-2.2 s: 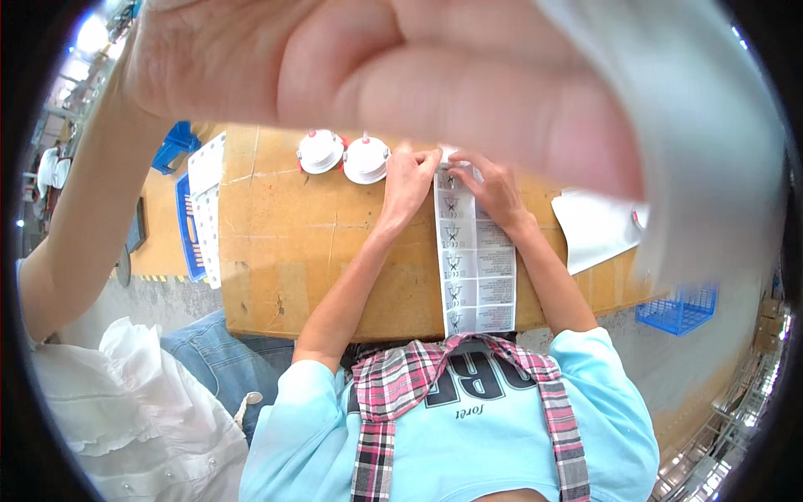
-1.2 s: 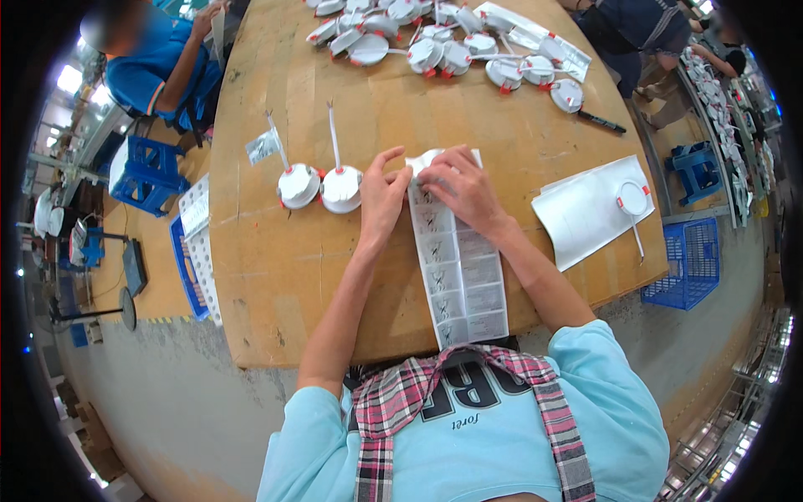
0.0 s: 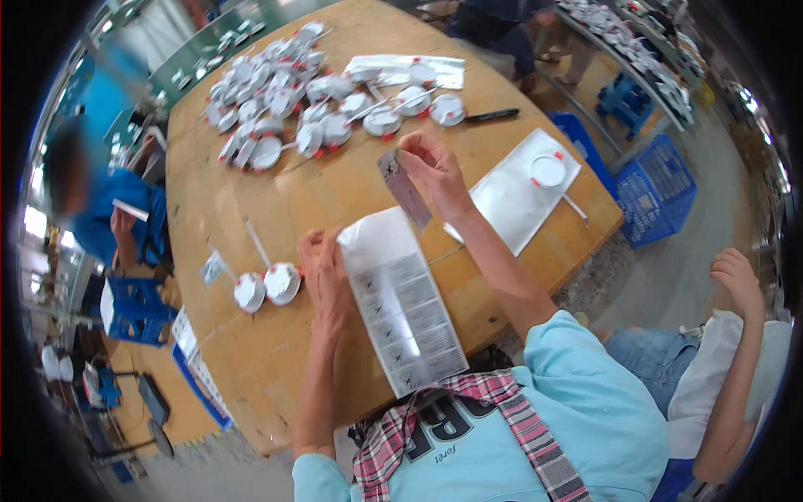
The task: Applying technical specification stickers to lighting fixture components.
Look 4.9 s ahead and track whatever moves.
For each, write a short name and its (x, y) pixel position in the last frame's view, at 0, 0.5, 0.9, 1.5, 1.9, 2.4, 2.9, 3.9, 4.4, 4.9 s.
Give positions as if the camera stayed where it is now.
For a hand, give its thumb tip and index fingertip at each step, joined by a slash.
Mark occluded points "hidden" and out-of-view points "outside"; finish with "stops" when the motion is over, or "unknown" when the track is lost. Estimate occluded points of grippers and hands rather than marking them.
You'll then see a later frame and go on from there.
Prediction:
silver specification sticker: (405, 188) (341, 254) (343, 237) (338, 243) (322, 265) (312, 259) (299, 252) stops
white round downlight with red clips and cable: (282, 284) (282, 284) (282, 284) (319, 294) stops
left hand: (336, 245)/(337, 228) (337, 244)/(337, 236) (326, 252)/(312, 241) (316, 292)/(274, 270) (312, 267)/(316, 264) (280, 254)/(270, 246) (285, 253)/(289, 255) stops
right hand: (400, 153)/(397, 149) (343, 218)/(338, 189) (356, 226)/(361, 220) (346, 229)/(350, 228) (331, 254)/(334, 248) (318, 249)/(322, 247) (304, 240)/(300, 227) (306, 238)/(305, 239) stops

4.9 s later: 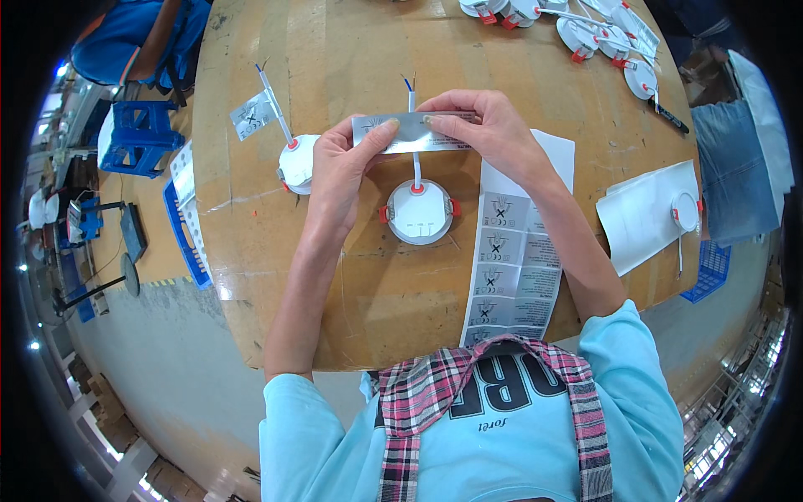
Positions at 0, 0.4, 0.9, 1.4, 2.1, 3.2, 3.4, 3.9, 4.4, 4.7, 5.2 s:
silver specification sticker: (414, 132) (413, 130) (412, 130) (426, 133) (424, 130) (436, 132) (437, 133) (437, 132) (422, 136) (424, 138) (430, 134)
left hand: (389, 125)/(393, 123) (400, 132)/(396, 122) (401, 135)/(399, 120) (425, 145)/(404, 121) (428, 175)/(369, 115) (436, 179)/(375, 116) (422, 154)/(373, 115) (437, 174)/(431, 157) (394, 157)/(402, 134) (403, 131)/(403, 107) (429, 132)/(435, 116)
right hand: (433, 121)/(422, 116) (431, 129)/(423, 109) (435, 118)/(428, 110) (425, 113)/(429, 119) (436, 107)/(439, 117) (449, 99)/(444, 92) (472, 84)/(472, 77) (458, 121)/(458, 117) (443, 125)/(450, 128) (446, 131)/(451, 129) (452, 131)/(456, 128)

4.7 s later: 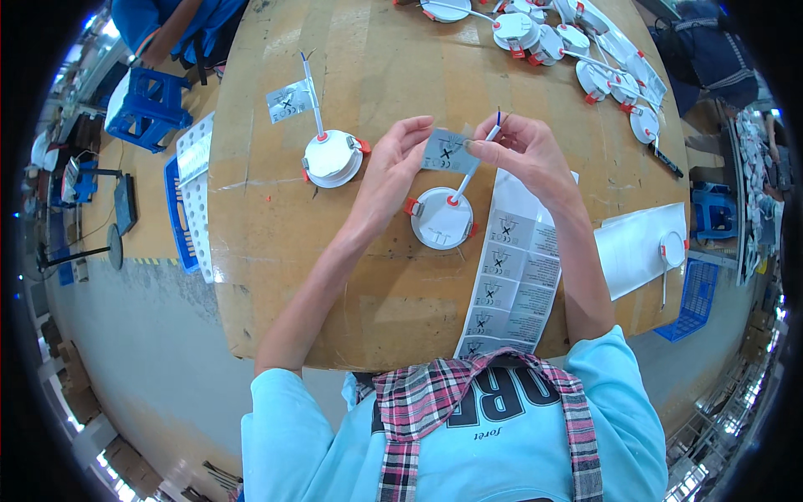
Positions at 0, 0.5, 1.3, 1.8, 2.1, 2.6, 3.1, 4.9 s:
silver specification sticker: (448, 152) (454, 149) (456, 144) (457, 137) (462, 140) (461, 143) (447, 137) (442, 127)
white round downlight with red clips and cable: (442, 218) (444, 214) (443, 214) (442, 207) (441, 208) (438, 209) (439, 200) (429, 196)
left hand: (430, 142)/(430, 121) (453, 147)/(459, 134) (439, 133)/(448, 129) (444, 132)/(450, 129) (447, 130)/(454, 133) (447, 132)/(451, 132) (426, 125)/(438, 123) (419, 117)/(431, 118)
right hand: (471, 147)/(474, 146) (476, 148)/(479, 147) (474, 137)/(479, 136) (480, 133)/(480, 129) (486, 147)/(489, 143) (476, 141)/(482, 141) (472, 134)/(475, 134) (486, 96)/(485, 77)

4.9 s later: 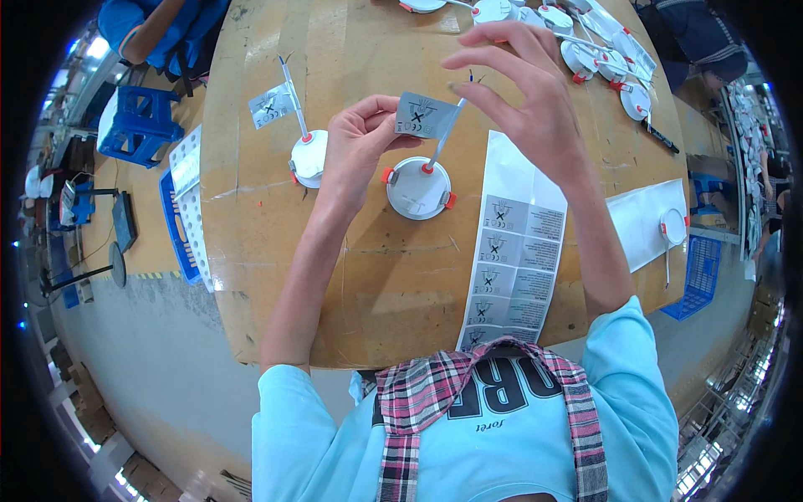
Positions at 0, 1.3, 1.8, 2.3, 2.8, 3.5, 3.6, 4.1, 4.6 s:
silver specification sticker: (425, 118) (447, 134) (444, 126) (451, 131) (455, 138) (455, 133) (452, 134) (446, 135) (452, 137)
white round downlight with red clips and cable: (418, 188) (419, 204) (434, 196) (419, 200) (424, 209) (424, 210) (423, 213) (414, 207) (423, 209)
left hand: (401, 110)/(414, 111) (432, 122)/(438, 126) (430, 121)/(437, 124) (430, 117)/(434, 119) (444, 126)/(446, 128) (436, 126)/(441, 125) (435, 126)/(440, 125) (419, 122)/(424, 127) (426, 126)/(430, 131)
right hand: (465, 83)/(461, 64) (495, 158)/(464, 140) (482, 128)/(434, 83) (487, 144)/(489, 139) (487, 148)/(477, 142) (472, 131)/(461, 118) (467, 130)/(458, 119) (474, 136)/(468, 126) (479, 142)/(466, 127)

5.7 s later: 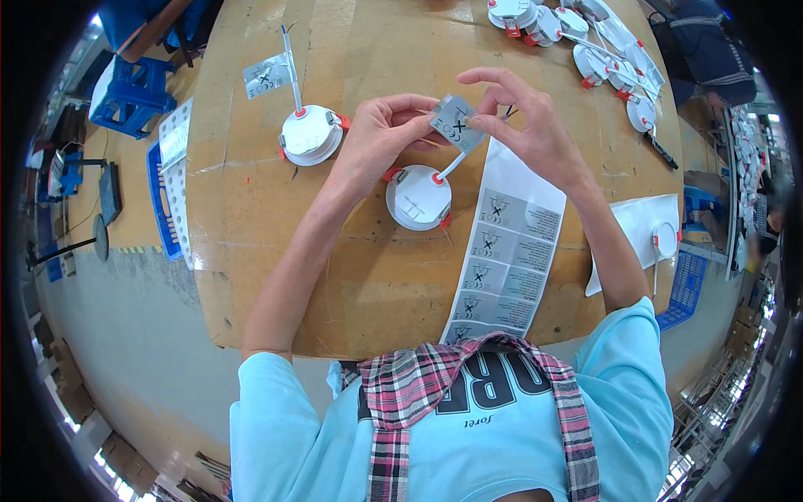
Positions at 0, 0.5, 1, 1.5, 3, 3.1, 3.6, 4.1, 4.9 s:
silver specification sticker: (458, 124) (458, 123) (457, 122) (455, 122) (454, 118) (457, 121) (455, 112) (456, 113) (444, 103)
white round downlight with red clips and cable: (418, 197) (419, 197) (421, 198) (420, 198) (427, 197) (427, 198) (433, 190) (445, 195) (425, 180)
left hand: (437, 115)/(446, 110) (438, 117)/(448, 106) (439, 119)/(448, 107) (434, 116)/(447, 106) (436, 116)/(441, 100) (437, 117)/(443, 99) (436, 116)/(439, 92) (437, 122)/(437, 91) (424, 115)/(419, 82)
right hand: (474, 120)/(464, 83) (473, 117)/(463, 79) (471, 116)/(464, 79) (470, 117)/(461, 75) (471, 115)/(471, 94) (470, 112)/(471, 93) (475, 94)/(481, 83) (467, 87)/(474, 76) (471, 84)/(476, 56)

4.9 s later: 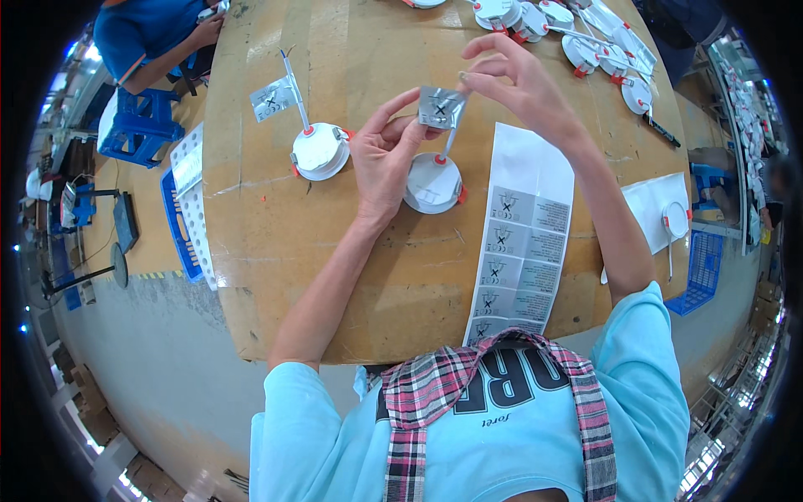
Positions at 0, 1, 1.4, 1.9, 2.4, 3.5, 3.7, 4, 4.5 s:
silver specification sticker: (442, 108) (437, 115) (452, 126) (450, 123) (449, 126) (454, 137) (458, 146) (470, 159) (448, 144)
white round downlight with red clips and cable: (432, 183) (450, 194) (445, 203) (444, 206) (432, 204) (435, 205) (436, 214) (449, 223) (443, 211)
left hand: (424, 122)/(416, 91) (425, 126)/(411, 93) (429, 125)/(424, 98) (435, 131)/(440, 117) (439, 127)/(448, 110) (394, 110)/(433, 98) (374, 105)/(432, 97) (428, 186)/(377, 143) (442, 200)/(441, 189)
right hand: (465, 87)/(467, 59) (439, 127)/(448, 119) (472, 128)/(473, 123) (456, 132)/(471, 124) (467, 124)/(473, 126) (498, 165)/(488, 166) (497, 171)/(485, 171) (484, 204)/(478, 179) (438, 234)/(460, 128)

